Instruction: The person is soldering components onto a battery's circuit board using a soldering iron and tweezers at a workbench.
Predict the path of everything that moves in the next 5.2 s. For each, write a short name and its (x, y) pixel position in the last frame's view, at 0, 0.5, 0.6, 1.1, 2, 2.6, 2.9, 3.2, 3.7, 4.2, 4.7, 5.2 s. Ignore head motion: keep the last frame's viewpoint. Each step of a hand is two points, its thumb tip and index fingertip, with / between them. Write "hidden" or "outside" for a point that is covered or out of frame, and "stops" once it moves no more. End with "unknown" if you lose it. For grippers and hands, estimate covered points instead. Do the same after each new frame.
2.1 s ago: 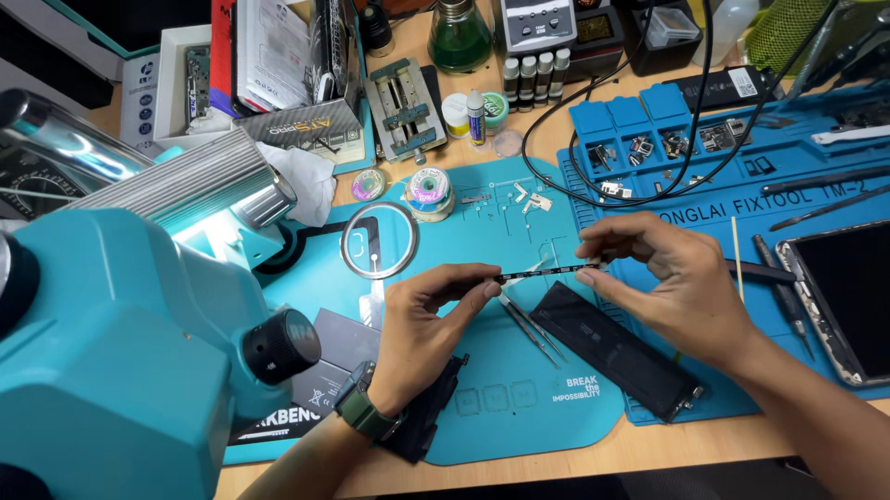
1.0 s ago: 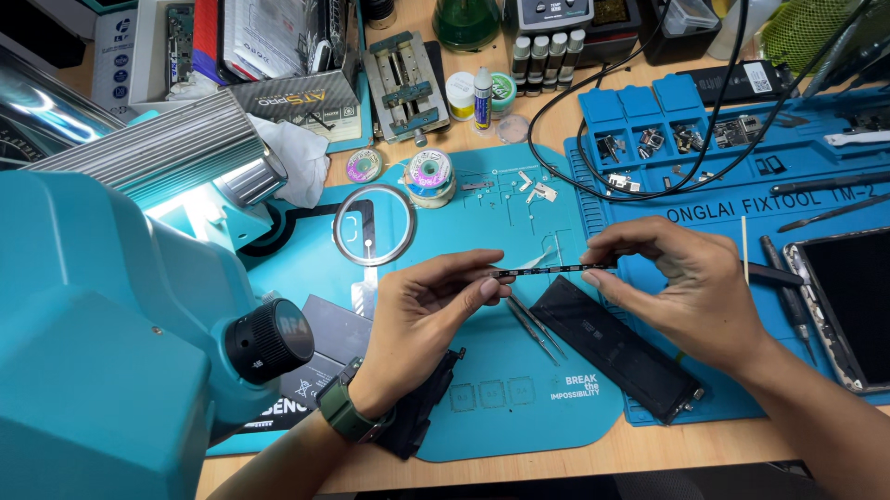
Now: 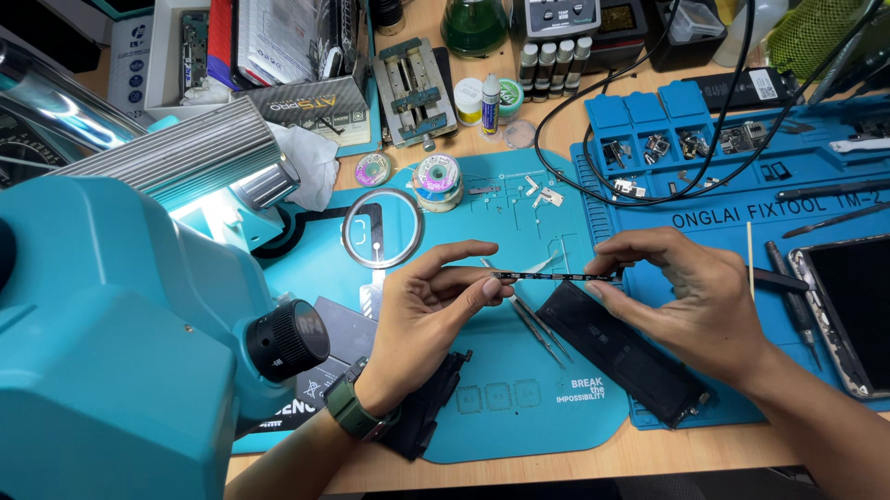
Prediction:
thin battery circuit board strip: (559, 276) (556, 279) (555, 277) (558, 280) (558, 279) (570, 240) (573, 251) (565, 278) (581, 308) (570, 309) (567, 309) (561, 301)
left hand: (497, 293)/(498, 259) (497, 292)/(496, 256) (497, 292)/(497, 255) (497, 291)/(496, 257) (499, 293)/(504, 279) (480, 367)/(476, 306) (404, 415)/(400, 359) (521, 339)/(505, 277) (500, 344)/(518, 326) (497, 338)/(509, 330) (495, 342)/(507, 332) (492, 330)/(509, 318)
right hand: (593, 300)/(605, 254) (591, 301)/(600, 263) (591, 301)/(600, 261) (589, 301)/(600, 268) (585, 299)/(594, 276) (608, 268)/(625, 227) (608, 279)/(647, 218) (608, 295)/(655, 244) (617, 326)/(698, 313) (618, 324)/(695, 308) (621, 317)/(672, 313) (611, 313)/(597, 307)

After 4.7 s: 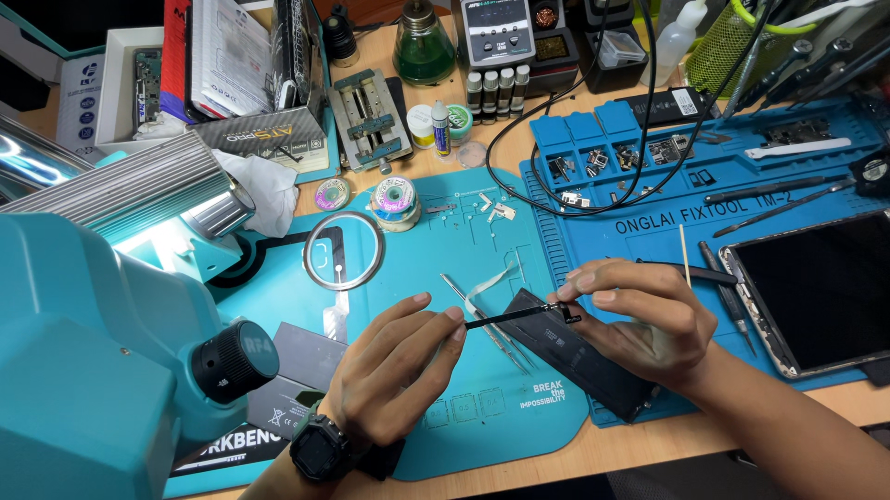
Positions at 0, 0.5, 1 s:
thin battery circuit board strip: (515, 315) (508, 308) (516, 246)
left hand: (450, 352)/(460, 342) (445, 340)/(461, 329) (440, 351)/(435, 331)
right hand: (567, 320)/(606, 312) (556, 316)/(543, 312) (559, 262)/(554, 256)

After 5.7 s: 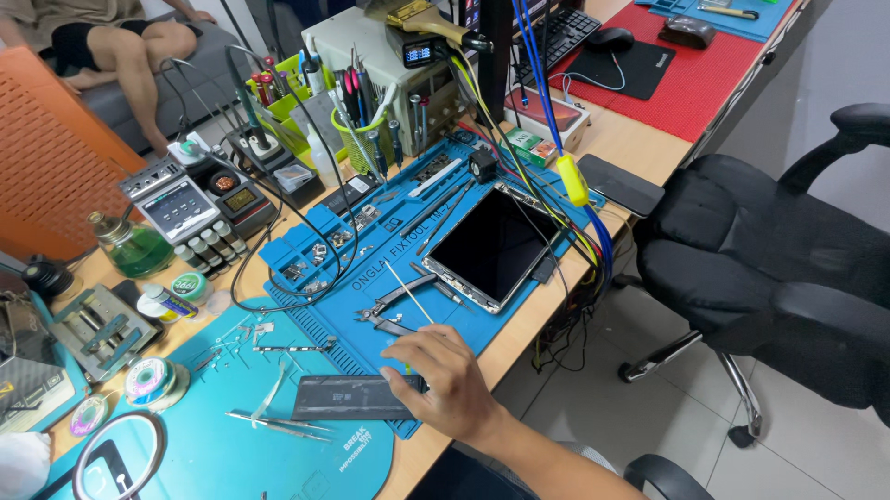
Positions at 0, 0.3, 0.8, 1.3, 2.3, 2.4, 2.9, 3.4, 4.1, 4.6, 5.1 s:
large black two-cell battery: hidden outside outside outside (185, 453) (215, 464) (210, 448) (186, 380) (160, 425) (173, 435) (179, 434)
right hand: (384, 378)/(384, 366) (380, 380)/(380, 370) (382, 390)/(378, 376) (320, 482)/(301, 437) (284, 337)/(243, 351) (299, 322)/(234, 407) (263, 425)/(247, 373) (247, 369)/(248, 318) (279, 378)/(272, 365) (287, 369)/(284, 367) (290, 369)/(288, 367)

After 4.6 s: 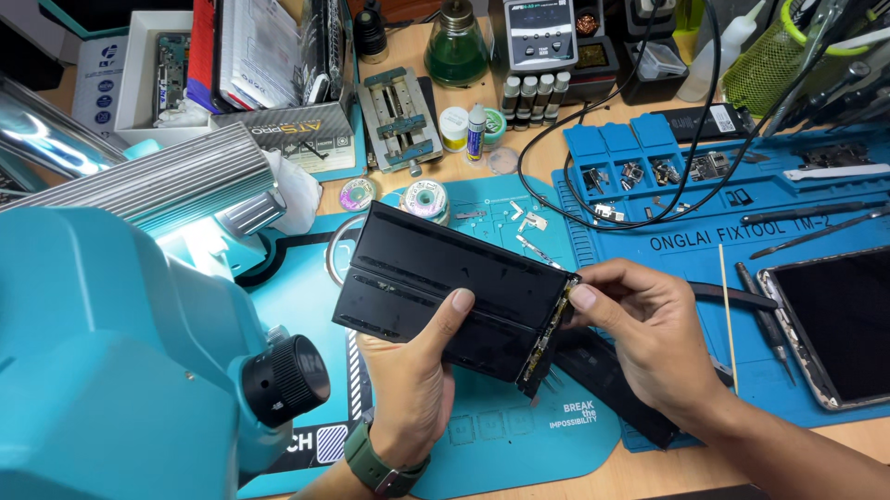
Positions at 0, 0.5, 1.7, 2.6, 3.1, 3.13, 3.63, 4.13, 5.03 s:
large black two-cell battery: (456, 294) (457, 296) (453, 297) (447, 290) (391, 384) (390, 386) (398, 395) stops
metal tweezers: (500, 349) (500, 349) (500, 349) (500, 349) (500, 349) (500, 349) (512, 363) outside (412, 455)
left hand: (467, 303)/(430, 266) (463, 294)/(428, 260) (460, 290)/(422, 259) (453, 292)/(425, 266) (364, 412)/(364, 390) (365, 418)/(366, 399) outside/(377, 496) (501, 481)/(501, 466) (448, 447)/(431, 429)
right hand: (577, 301)/(569, 293) (576, 301)/(568, 294) (574, 299)/(559, 292) (552, 311)/(548, 290) (517, 377)/(524, 348) (518, 377)/(526, 348) (552, 376)/(547, 380) outside/(564, 477) outside

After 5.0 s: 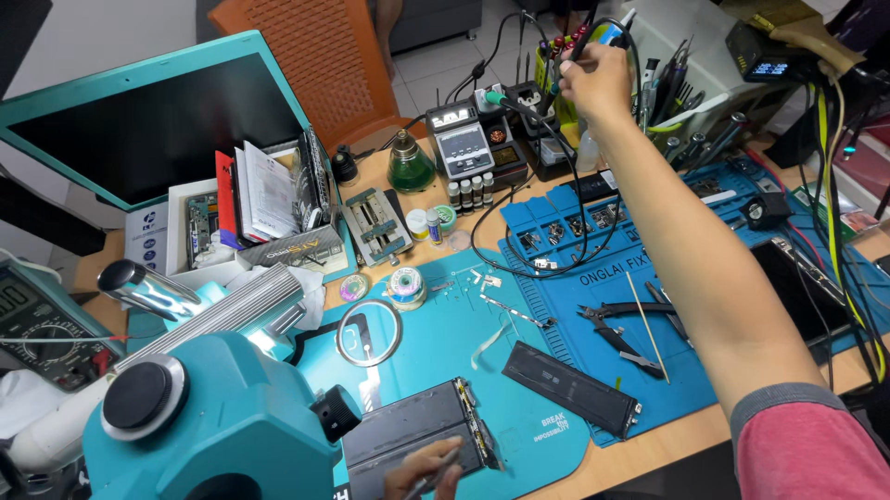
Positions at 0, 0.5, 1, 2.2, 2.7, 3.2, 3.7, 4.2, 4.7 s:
metal tweezers: (431, 476) outside outside (427, 432) (427, 432) (425, 428) stops
soldering iron with teal-black handle: (576, 53) (578, 83) hidden (591, 396) (589, 397) (583, 395) (577, 373) (573, 368) (569, 362)
left hand: (463, 476)/(446, 463) outside (460, 490)/(450, 477) (456, 423)/(450, 420) (455, 424)/(451, 415) (453, 421)/(445, 428) stops
right hand: (563, 65)/(567, 54) (598, 68)/(589, 62) (755, 320)/(730, 298) (523, 405)/(528, 394) (521, 407)/(527, 397) (518, 400)/(527, 391) (512, 387)/(525, 386) (509, 386)/(521, 385) (505, 382)/(520, 382)

